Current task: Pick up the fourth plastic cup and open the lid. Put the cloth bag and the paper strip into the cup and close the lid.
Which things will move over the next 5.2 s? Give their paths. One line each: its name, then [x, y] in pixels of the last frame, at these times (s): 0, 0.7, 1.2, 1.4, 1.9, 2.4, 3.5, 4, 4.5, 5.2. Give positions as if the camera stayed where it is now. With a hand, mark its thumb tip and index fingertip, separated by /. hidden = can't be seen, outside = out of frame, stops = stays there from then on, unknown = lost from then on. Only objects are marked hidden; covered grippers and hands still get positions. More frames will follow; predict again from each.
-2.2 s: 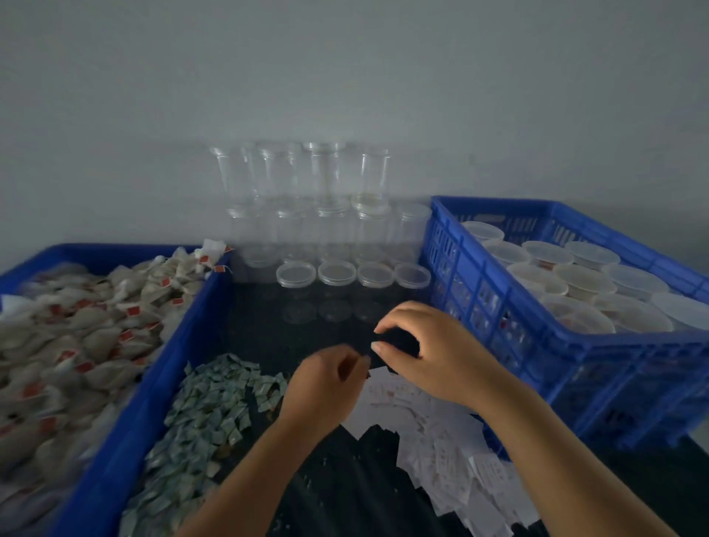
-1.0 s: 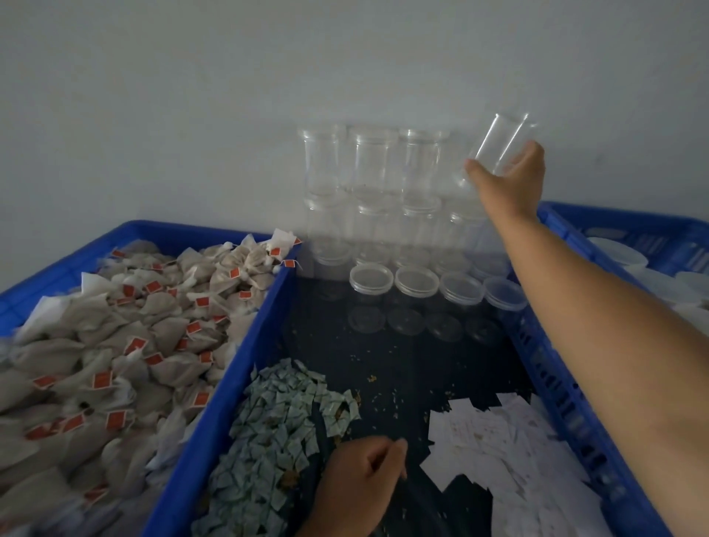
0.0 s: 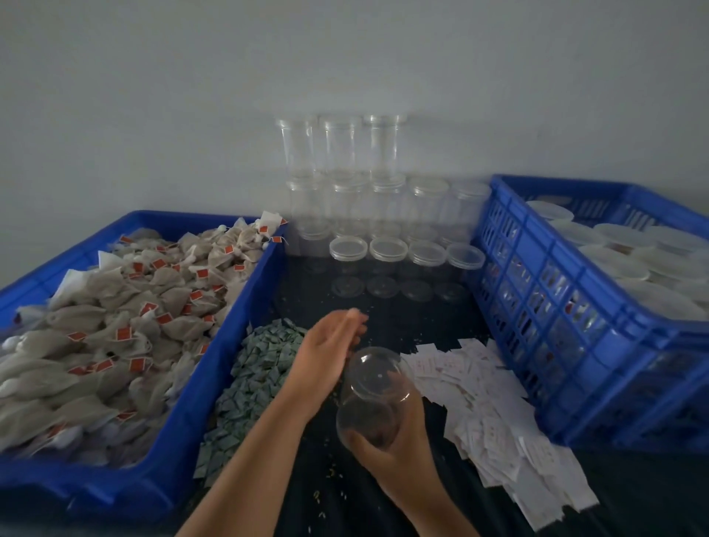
clear plastic cup: [373, 396] [386, 407] [385, 420] [382, 421] [392, 379] [395, 426] [383, 420] [401, 413] [382, 422] [371, 421]
round clear plastic lid: [368, 424] [371, 444] [374, 460] [372, 456] [423, 367] [389, 405] [378, 397] [339, 389] [338, 406] [338, 406]
left hand: [357, 308]/[368, 316] [417, 381]/[415, 379] [425, 389]/[415, 368] [420, 422]/[418, 358] [376, 389]/[356, 370] [426, 447]/[426, 378] [407, 433]/[406, 366] [324, 360]/[330, 353] [347, 343]/[342, 347] [178, 336]/[173, 312]
right hand: [344, 433]/[381, 370] [353, 423]/[369, 392] [351, 440]/[375, 390] [351, 434]/[378, 387] [395, 404]/[405, 373] [350, 442]/[388, 379] [340, 438]/[379, 385] [359, 438]/[411, 382] [344, 461]/[385, 388] [340, 463]/[374, 392]

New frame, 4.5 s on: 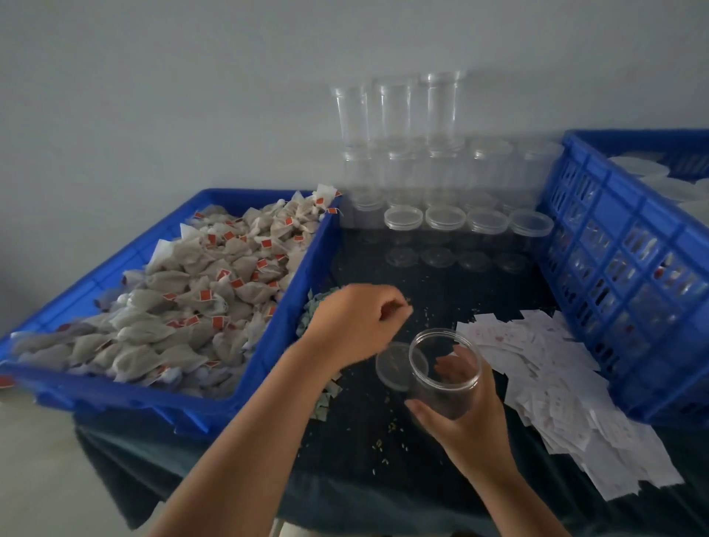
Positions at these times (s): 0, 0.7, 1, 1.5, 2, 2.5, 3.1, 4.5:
clear plastic cup: [443, 379] [433, 378] [432, 378] [426, 379] [430, 380] [434, 380] [433, 383] [427, 380]
bunch of white cloth bags: hidden hidden [273, 255] [408, 286] [430, 314] [436, 320] [428, 355] [431, 397]
left hand: [407, 305]/[401, 309] [249, 300]/[243, 279] [284, 256]/[273, 258] [420, 252]/[421, 276] [445, 282]/[437, 307] [458, 312]/[431, 326] [448, 341]/[433, 334] [261, 292]/[265, 274]
right hand: [406, 412]/[445, 349] [402, 414]/[434, 353] [395, 410]/[436, 349] [393, 413]/[430, 351] [397, 405]/[434, 350] [401, 405]/[441, 349] [398, 406]/[434, 354] [398, 416]/[429, 357]

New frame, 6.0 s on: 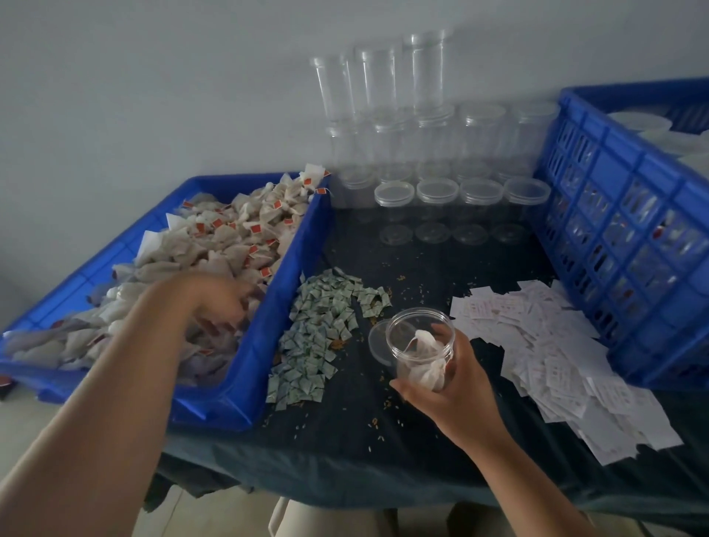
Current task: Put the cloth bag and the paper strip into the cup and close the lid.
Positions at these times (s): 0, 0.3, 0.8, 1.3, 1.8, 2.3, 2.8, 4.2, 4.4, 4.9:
clear plastic cup: [421, 354] [420, 355] [420, 354] [421, 353] [422, 353] [423, 356] [420, 356] [466, 362] [469, 359] [470, 350]
bunch of white cloth bags: [424, 362] [425, 362] [424, 361] [425, 373] [425, 373] [424, 374] [423, 375] [468, 383] [470, 382] [473, 373]
white cloth bag with red tag: hidden [251, 284] [338, 244] [437, 342] [435, 344] [437, 354] [434, 360] [481, 372] [487, 373] [488, 363]
white cloth bag with red tag: hidden hidden hidden hidden [250, 263] [418, 314] [418, 346] [466, 354] [469, 353] [471, 340]
left hand: [240, 329]/[264, 300] [264, 287]/[258, 294] [363, 252]/[363, 247] [263, 251]/[276, 241] [252, 271]/[245, 287] [434, 312]/[429, 288] [407, 283]/[409, 314] [468, 343]/[457, 331] [485, 328]/[462, 304] [474, 313]/[469, 306]
right hand: [391, 387]/[427, 328] [391, 388]/[424, 328] [391, 388]/[425, 330] [393, 386]/[426, 331] [394, 388]/[424, 338] [393, 386]/[423, 336] [390, 388]/[424, 329] [429, 391]/[474, 326] [434, 387]/[478, 326] [436, 371]/[478, 322]

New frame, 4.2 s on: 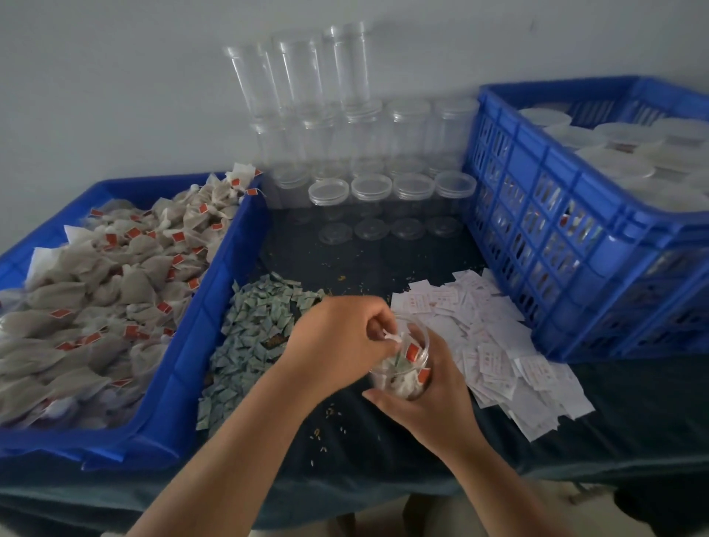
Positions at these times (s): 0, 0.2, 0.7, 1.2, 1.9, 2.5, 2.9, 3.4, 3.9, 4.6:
clear plastic cup: [400, 362] [404, 358] [404, 350] [401, 349] [397, 355] [389, 362] [402, 360] [397, 369] [403, 357] [413, 345]
round clear plastic lid: [336, 348] [336, 348] [336, 348] [336, 348] [337, 346] [379, 338] [399, 342] [398, 354] [404, 341] [412, 332]
white cloth bag with red tag: [415, 371] [422, 370] [424, 359] [421, 359] [417, 366] [410, 373] hidden hidden hidden hidden
white cloth bag with red tag: [400, 354] [404, 352] [406, 338] [403, 336] [396, 342] hidden hidden hidden hidden hidden
white paper strip: hidden hidden [420, 292] [412, 272] [399, 348] [387, 352] hidden hidden hidden hidden
left hand: [402, 342]/[390, 331] [416, 326]/[394, 303] [414, 308]/[410, 300] [397, 271]/[403, 266] [352, 354]/[326, 321] [415, 373]/[398, 299] [455, 371]/[414, 312] [436, 372]/[443, 360] [432, 345]/[430, 340] [443, 340]/[435, 322]
right hand: [367, 396]/[406, 325] [372, 391]/[411, 324] [374, 374]/[412, 319] [373, 379]/[413, 322] [368, 390]/[406, 328] [359, 388]/[389, 329] [360, 387]/[385, 334] [364, 393]/[381, 341] [372, 392]/[389, 339] [371, 383]/[403, 328]

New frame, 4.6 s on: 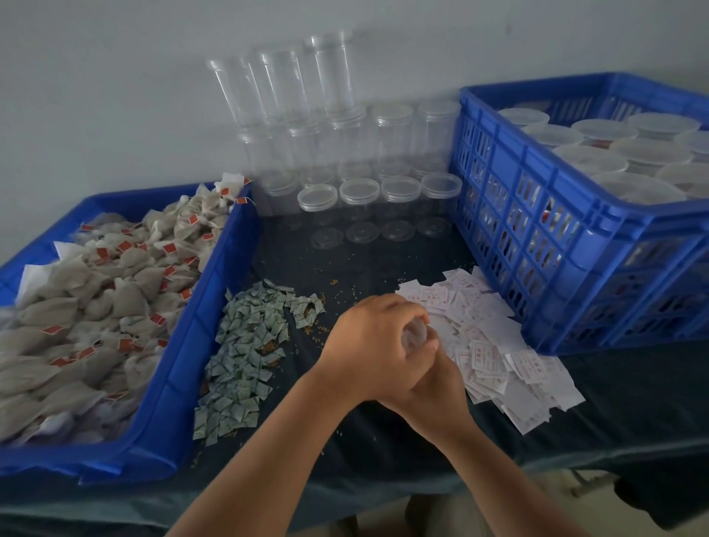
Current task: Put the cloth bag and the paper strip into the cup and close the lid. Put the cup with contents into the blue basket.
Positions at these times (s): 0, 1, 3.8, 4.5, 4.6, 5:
clear plastic cup: [405, 345] [460, 296] [563, 127] stops
round clear plastic lid: [403, 332] [468, 275] [568, 113] stops
clear plastic cup: [336, 72] [336, 72] [336, 72] [336, 72] [335, 73] [342, 52]
round clear plastic lid: [330, 38] [330, 38] [330, 38] [330, 38] [329, 39] [334, 13]
left hand: [433, 338]/[424, 321] [469, 231]/[471, 249] [394, 275]/[395, 275] [332, 301]/[339, 315] [332, 299]/[340, 317] [324, 304]/[337, 312]
right hand: [365, 384]/[395, 329] [436, 329]/[462, 231] [419, 254]/[414, 220] [325, 89]/[364, 61] [322, 94]/[360, 65] [327, 76]/[360, 70]

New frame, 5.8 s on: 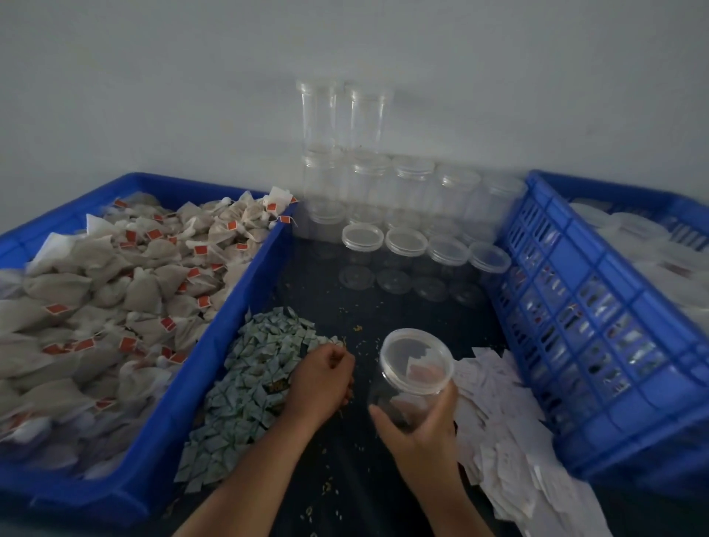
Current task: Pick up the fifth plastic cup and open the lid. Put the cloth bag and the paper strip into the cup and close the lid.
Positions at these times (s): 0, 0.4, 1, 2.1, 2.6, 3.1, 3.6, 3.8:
clear plastic cup: [409, 384] [398, 394] [416, 388] [400, 407] [400, 395] [401, 398] [383, 411] [381, 411]
round clear plastic lid: [417, 360] [403, 368] [385, 325] [339, 408] stops
bunch of white cloth bags: hidden hidden hidden hidden hidden [201, 281] [287, 266] [361, 333]
left hand: [346, 356]/[352, 365] [433, 385]/[429, 334] [409, 313]/[385, 307] [224, 257]/[225, 237] [214, 268]/[197, 248] [207, 283]/[194, 288] [318, 231]/[303, 264] [390, 294]/[385, 332]
right hand: [369, 417]/[422, 367] [362, 421]/[400, 364] [375, 407]/[424, 364] [369, 438]/[404, 373] [365, 438]/[395, 374] [372, 425]/[401, 369] [352, 445]/[388, 377] [351, 441]/[386, 378]

